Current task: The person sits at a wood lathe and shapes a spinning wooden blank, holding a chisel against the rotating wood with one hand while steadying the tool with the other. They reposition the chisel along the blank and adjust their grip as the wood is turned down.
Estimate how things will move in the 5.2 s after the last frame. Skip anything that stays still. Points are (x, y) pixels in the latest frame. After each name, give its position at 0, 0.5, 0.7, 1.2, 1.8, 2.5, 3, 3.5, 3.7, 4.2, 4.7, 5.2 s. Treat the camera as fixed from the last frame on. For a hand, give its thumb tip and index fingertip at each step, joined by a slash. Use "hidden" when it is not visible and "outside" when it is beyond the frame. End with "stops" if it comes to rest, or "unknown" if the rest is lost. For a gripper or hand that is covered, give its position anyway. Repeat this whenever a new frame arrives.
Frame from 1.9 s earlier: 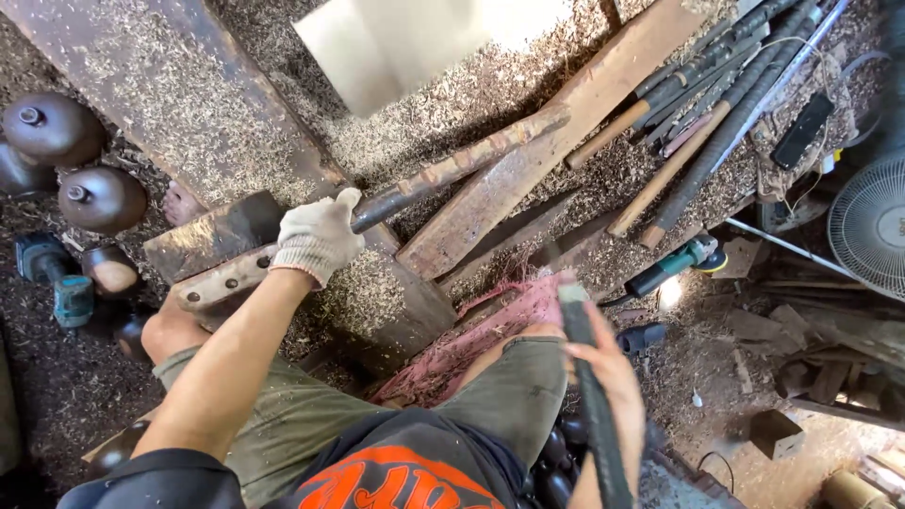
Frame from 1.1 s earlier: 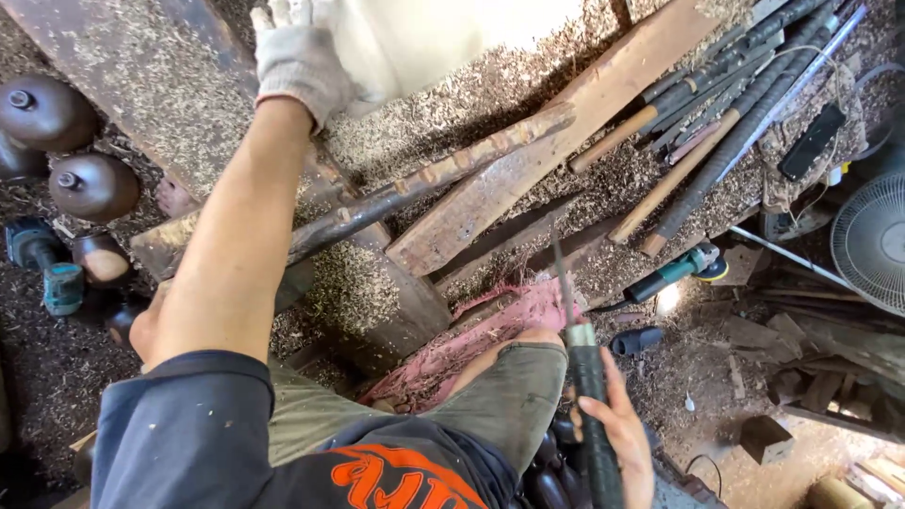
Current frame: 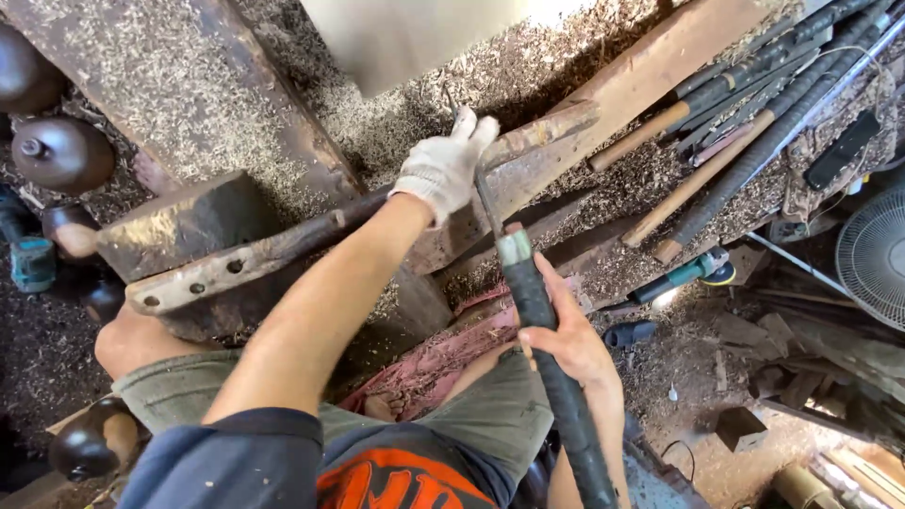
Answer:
long chisel with black wrapped handle: (522, 274) (511, 267) (516, 263) (525, 258) (533, 253) (536, 249) (517, 260) (503, 268) (505, 267) (519, 256) (531, 253) (539, 251)
left hand: (450, 172)/(494, 130) (457, 168)/(474, 128) (456, 173)/(470, 140) (457, 176)/(466, 147) (461, 176)/(465, 146) (455, 183)/(454, 155) (451, 183)/(454, 152) (449, 183)/(459, 147) (450, 183)/(459, 147) (453, 180)/(456, 146) (456, 185)/(452, 155) (460, 190)/(453, 160)
right hand: (520, 342)/(537, 260) (510, 329)/(528, 253) (518, 326)/(529, 250) (532, 323)/(537, 247) (544, 316)/(543, 240) (555, 311)/(545, 235) (524, 324)/(528, 249) (502, 332)/(514, 261) (505, 330)/(517, 260) (524, 320)/(527, 249) (541, 313)/(535, 246) (555, 314)/(543, 246)

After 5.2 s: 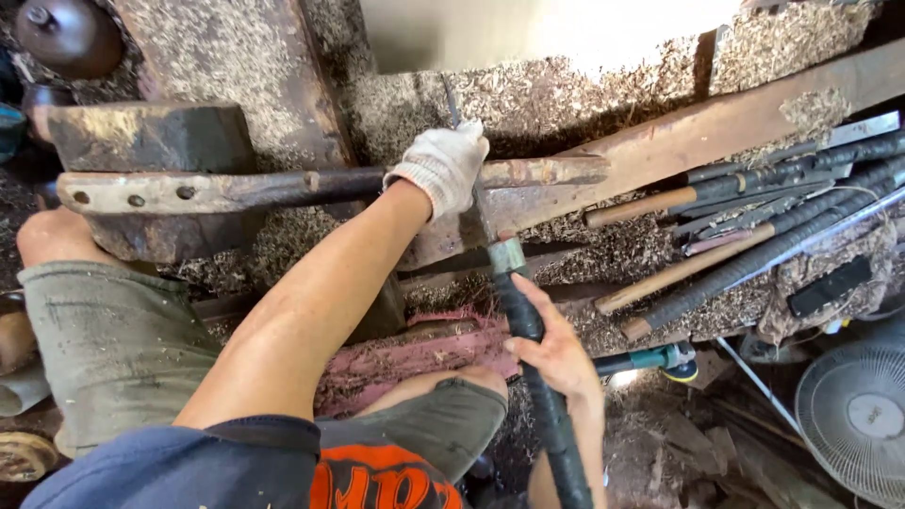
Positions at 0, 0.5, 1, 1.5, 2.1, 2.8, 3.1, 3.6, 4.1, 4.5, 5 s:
long chisel with black wrapped handle: (512, 281) (487, 285) (490, 285) (503, 283) (516, 277) (502, 278) (492, 281) (481, 286) (494, 284) (507, 278) (511, 279)
left hand: (453, 194)/(456, 163) (455, 182)/(472, 154) (450, 190)/(467, 155) (456, 190)/(460, 157) (457, 186)/(454, 156) (451, 188)/(452, 155) (442, 183)/(446, 155) (446, 188)/(457, 152) (446, 193)/(455, 156) (449, 186)/(450, 152) (447, 197)/(453, 161)
right hand: (507, 350)/(517, 278) (470, 349)/(494, 284) (473, 350)/(495, 287) (494, 348)/(507, 282) (511, 343)/(519, 275) (494, 346)/(507, 278) (479, 348)/(496, 284) (464, 350)/(487, 287) (483, 349)/(499, 285) (503, 343)/(510, 277) (507, 348)/(514, 279)

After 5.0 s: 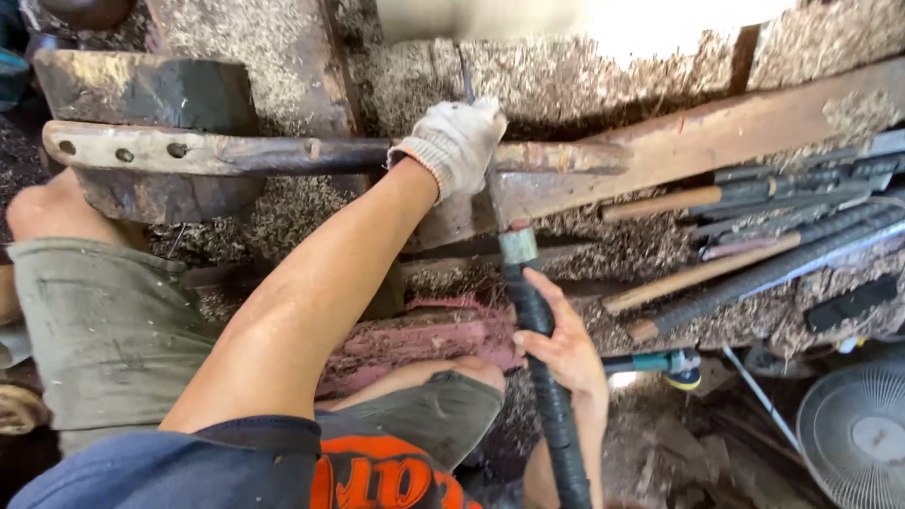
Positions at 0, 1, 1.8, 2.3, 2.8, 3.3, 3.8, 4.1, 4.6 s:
long chisel with black wrapped handle: (523, 273) (476, 280) (497, 276) (516, 271) (513, 272) (495, 281) (481, 286) (491, 278) (521, 267)
right hand: (513, 343)/(527, 273) (449, 345)/(480, 285) (478, 342)/(499, 282) (505, 339)/(519, 272) (497, 342)/(515, 275) (471, 348)/(497, 288) (455, 351)/(487, 292) (469, 344)/(495, 284) (506, 332)/(524, 271)

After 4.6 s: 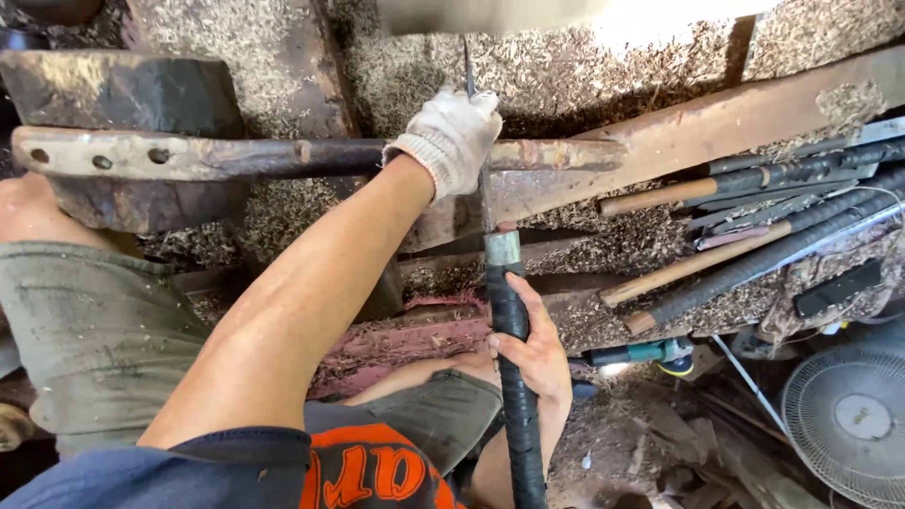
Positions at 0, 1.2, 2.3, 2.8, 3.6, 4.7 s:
long chisel with black wrapped handle: (505, 274) (489, 281) (505, 273) (535, 263) (514, 273) (517, 265)
left hand: (457, 173)/(463, 141) (455, 174)/(465, 141) (464, 170)/(472, 139) (474, 165)/(476, 125) (471, 178)/(477, 139) (464, 151)/(474, 126)
right hand: (490, 341)/(507, 279) (468, 346)/(493, 284) (491, 340)/(508, 277) (528, 330)/(538, 264) (498, 338)/(519, 275) (504, 333)/(522, 269)

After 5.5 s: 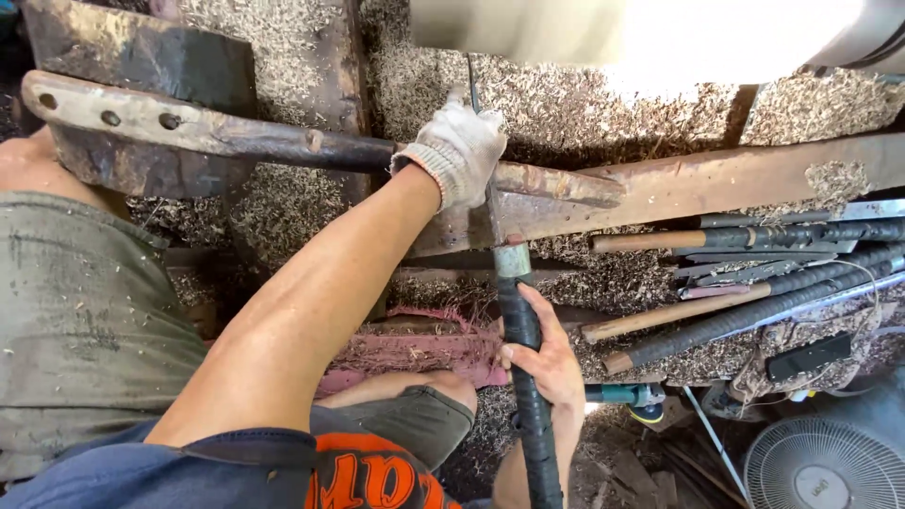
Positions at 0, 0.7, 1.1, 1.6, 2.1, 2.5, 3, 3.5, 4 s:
long chisel with black wrapped handle: (515, 286) (488, 296) (470, 299) (473, 297) (505, 286) (522, 285) (525, 337) (464, 375) (477, 315)
left hand: (464, 191)/(463, 157) (459, 190)/(463, 162) (452, 175)/(469, 155) (456, 189)/(458, 164) (468, 184)/(462, 158) (469, 186)/(471, 154) (485, 141)/(517, 96) (462, 14)/outside (436, 148)/(484, 136)
right hand: (503, 353)/(520, 286) (469, 360)/(495, 301) (444, 363)/(478, 305) (448, 361)/(478, 303) (489, 352)/(511, 288) (511, 352)/(529, 286) (539, 384)/(545, 334) (473, 432)/(491, 384) (465, 390)/(506, 302)

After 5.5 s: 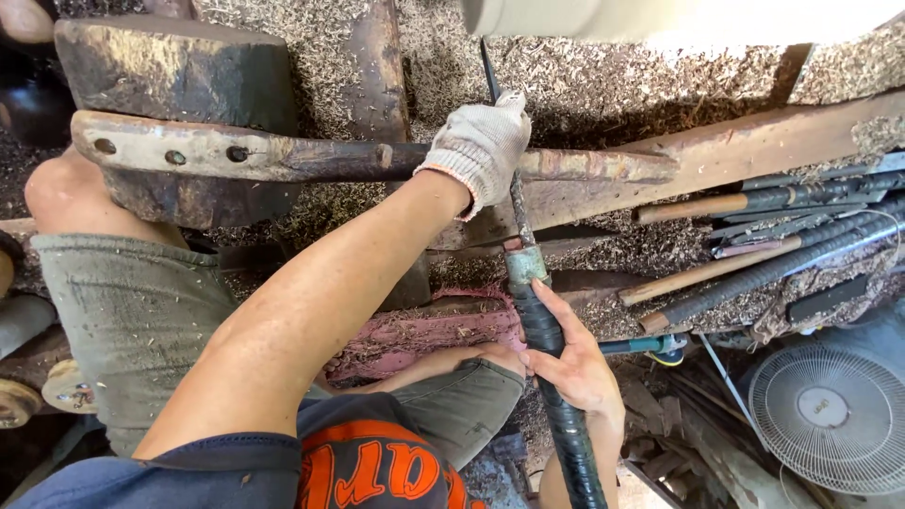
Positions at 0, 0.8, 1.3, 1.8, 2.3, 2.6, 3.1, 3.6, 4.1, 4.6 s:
long chisel with black wrapped handle: (532, 290) (506, 300) (501, 297) (540, 295) (549, 299) (532, 303) (508, 301) (500, 301) (511, 290) (501, 326)
left hand: (500, 157)/(501, 125) (512, 152)/(508, 141) (495, 163)/(540, 127) (522, 157)/(537, 139) (523, 168)/(532, 153) (525, 160)/(534, 150) (533, 147)/(536, 141) (554, 138)/(539, 144) (539, 151)/(568, 137) outside
right hand: (521, 360)/(533, 285) (480, 365)/(505, 297) (471, 360)/(504, 296) (522, 360)/(536, 292) (535, 367)/(539, 302) (513, 368)/(527, 306) (478, 365)/(502, 304) (467, 361)/(494, 303) (479, 349)/(508, 291) (481, 388)/(528, 314)

